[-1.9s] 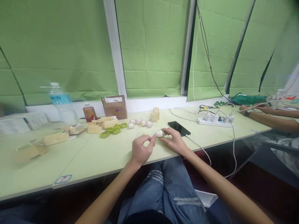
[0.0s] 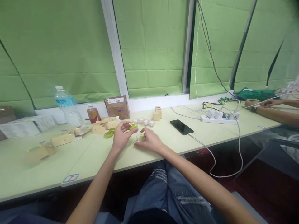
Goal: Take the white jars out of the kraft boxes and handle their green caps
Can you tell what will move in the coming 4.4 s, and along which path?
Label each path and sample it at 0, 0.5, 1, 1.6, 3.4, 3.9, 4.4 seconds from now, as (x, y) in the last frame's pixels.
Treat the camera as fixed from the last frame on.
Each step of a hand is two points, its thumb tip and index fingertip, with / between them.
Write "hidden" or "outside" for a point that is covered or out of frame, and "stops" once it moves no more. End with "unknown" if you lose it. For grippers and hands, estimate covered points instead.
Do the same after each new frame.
small white translucent jar: (141, 139) (148, 137) (148, 140) (148, 141) (145, 142) (148, 140) (148, 139)
green cap: (133, 127) (141, 130) (144, 134) (145, 136) (145, 138) (148, 136) (148, 135)
small kraft box: (113, 124) (113, 124) (113, 124) (113, 124) (113, 124) (111, 121) (110, 119)
left hand: (139, 128)/(131, 124) (146, 134)/(140, 126) (148, 140)/(145, 130) (148, 140)/(145, 129) (110, 126)/(110, 126) unknown
right hand: (136, 145)/(141, 132) (146, 144)/(146, 129) (146, 147)/(145, 125) (147, 146)/(145, 126) (146, 145)/(144, 134) (149, 141)/(147, 131) (149, 141)/(147, 131)

